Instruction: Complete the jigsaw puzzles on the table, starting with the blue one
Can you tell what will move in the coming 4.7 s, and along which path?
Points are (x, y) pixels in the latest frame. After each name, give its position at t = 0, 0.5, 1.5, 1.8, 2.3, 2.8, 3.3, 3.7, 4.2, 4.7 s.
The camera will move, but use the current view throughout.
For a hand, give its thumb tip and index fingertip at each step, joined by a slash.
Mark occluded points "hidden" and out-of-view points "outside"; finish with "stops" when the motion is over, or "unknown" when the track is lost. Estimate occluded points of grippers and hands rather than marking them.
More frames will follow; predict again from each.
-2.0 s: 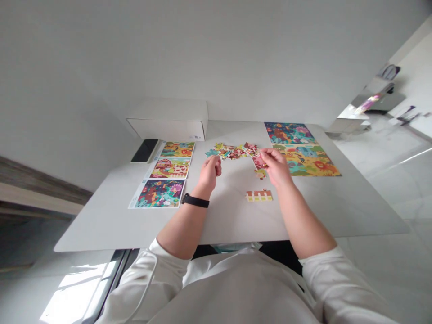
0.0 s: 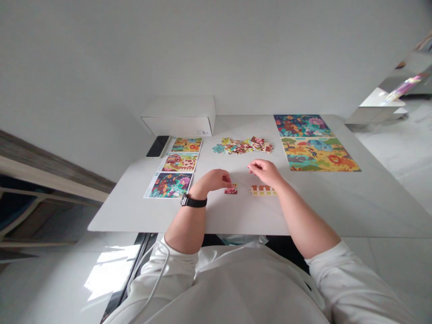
cream and red puzzle piece: (219, 148) (220, 148) (241, 161) (242, 162) (213, 146) (215, 145) hidden hidden hidden hidden
left hand: (233, 187)/(229, 186) (217, 153)/(216, 148) (239, 160)/(235, 166) (242, 163)/(237, 169) (211, 148)/(211, 151) (215, 144)/(213, 142) (234, 145)/(226, 148) (230, 143)/(226, 146) (233, 145)/(229, 144) (234, 143)/(230, 147)

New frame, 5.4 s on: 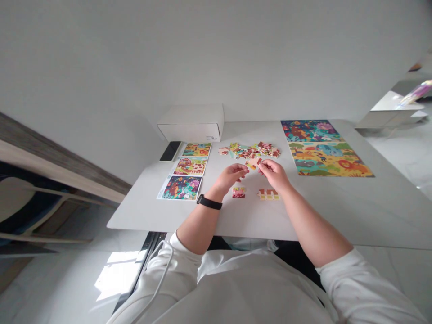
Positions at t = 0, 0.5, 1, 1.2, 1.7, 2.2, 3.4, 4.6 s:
brown and yellow patterned puzzle piece: (252, 164) (249, 169) (249, 170) (248, 171) (248, 172) (248, 171) (278, 183) (277, 187)
left hand: (249, 171)/(247, 171) (246, 167)/(243, 169) (241, 163)/(241, 169) (245, 166)/(242, 170) (245, 168)/(241, 171) (244, 167)/(239, 171) (263, 195)/(267, 193) (267, 203)/(273, 199)
right hand: (258, 165)/(258, 170) (254, 169)/(255, 174) (254, 169)/(256, 175) (254, 168)/(256, 175) (252, 171)/(254, 177) (252, 169)/(253, 175) (273, 181)/(273, 176) (276, 185)/(277, 177)

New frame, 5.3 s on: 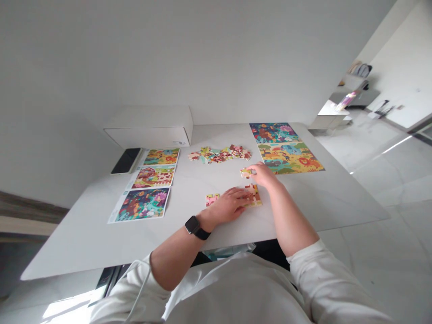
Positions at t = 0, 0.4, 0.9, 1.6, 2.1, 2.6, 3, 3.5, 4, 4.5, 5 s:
brown and pink corner puzzle piece: hidden hidden (242, 151) (233, 145) (222, 181) (221, 187) (201, 190) (199, 203) stops
left hand: (243, 208)/(254, 204) (231, 185)/(236, 181) (196, 160)/(198, 177) (190, 158)/(192, 171) (224, 176)/(218, 174) (222, 179)/(217, 181) (207, 181)/(202, 179) (204, 198)/(200, 197) (202, 198)/(199, 197) (205, 200)/(200, 200) (193, 172)/(187, 186)
right hand: (251, 175)/(246, 170) (250, 171)/(247, 166) (241, 153)/(240, 150) (234, 150)/(235, 144) (226, 184)/(223, 171) (225, 183)/(223, 179) (221, 192)/(219, 187) (218, 205)/(216, 201) stops

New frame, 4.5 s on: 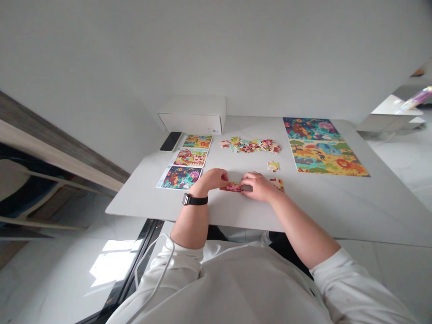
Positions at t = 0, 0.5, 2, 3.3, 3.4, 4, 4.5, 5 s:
pale mint edge puzzle piece: hidden hidden hidden (258, 161) (260, 161) (278, 147) (271, 155) (271, 157)
left hand: (230, 184)/(225, 183) (225, 156)/(217, 168) (223, 151)/(221, 146) (253, 165)/(249, 166) (253, 165)/(250, 166) (259, 183)/(262, 180) (263, 194)/(271, 190) (267, 201)/(278, 196)
right hand: (242, 192)/(238, 188) (240, 190)/(238, 186) (299, 148)/(292, 155) (258, 165)/(260, 163) unknown

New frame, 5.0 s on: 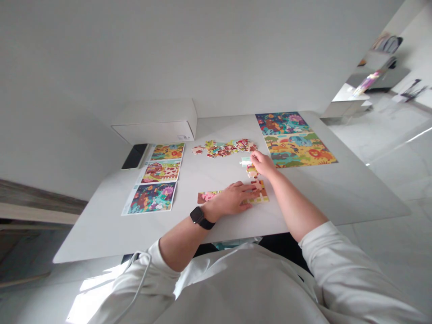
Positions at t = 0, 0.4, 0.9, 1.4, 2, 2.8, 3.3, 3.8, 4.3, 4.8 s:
yellow puzzle piece: (252, 171) (252, 171) (252, 171) (253, 172) (244, 167) (225, 169) (204, 171) (203, 175) (203, 186) (203, 187)
left hand: (250, 205)/(260, 198) (252, 210)/(262, 206) (251, 209)/(261, 206) (251, 209)/(262, 204) (230, 174)/(230, 170) (230, 168)/(224, 171) (204, 169)/(203, 169) (200, 174)/(199, 174) (201, 186)/(200, 184) (203, 187)/(200, 181)
right hand: (251, 158)/(250, 161) (253, 154)/(251, 156) (250, 161)/(251, 157) (252, 171)/(251, 165) (247, 164)/(250, 161) (230, 173)/(234, 176) (234, 169)/(236, 173) stops

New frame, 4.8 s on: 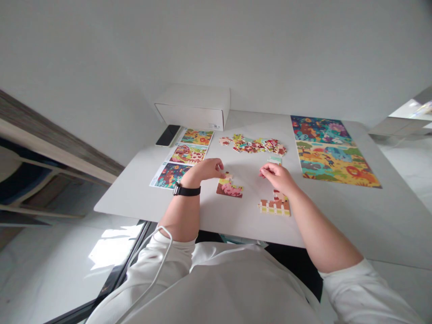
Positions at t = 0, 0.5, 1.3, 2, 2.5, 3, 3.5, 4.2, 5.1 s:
light green puzzle piece: hidden hidden hidden hidden (248, 141) (248, 139) (285, 151) (264, 158) (264, 159)
left hand: (223, 178)/(222, 172) (225, 188)/(223, 178) (235, 158)/(227, 168) (228, 151)/(222, 160) (229, 150)/(223, 160) (229, 150)/(223, 159) (237, 154)/(236, 155) (257, 161)/(257, 155) (256, 167)/(261, 155)
right hand: (259, 170)/(260, 174) (260, 170)/(261, 173) (266, 171)/(265, 170) (264, 144)/(262, 144) (245, 144)/(249, 140) (249, 140)/(252, 140) (290, 149)/(288, 150) (272, 158)/(269, 156) (268, 162)/(267, 158)

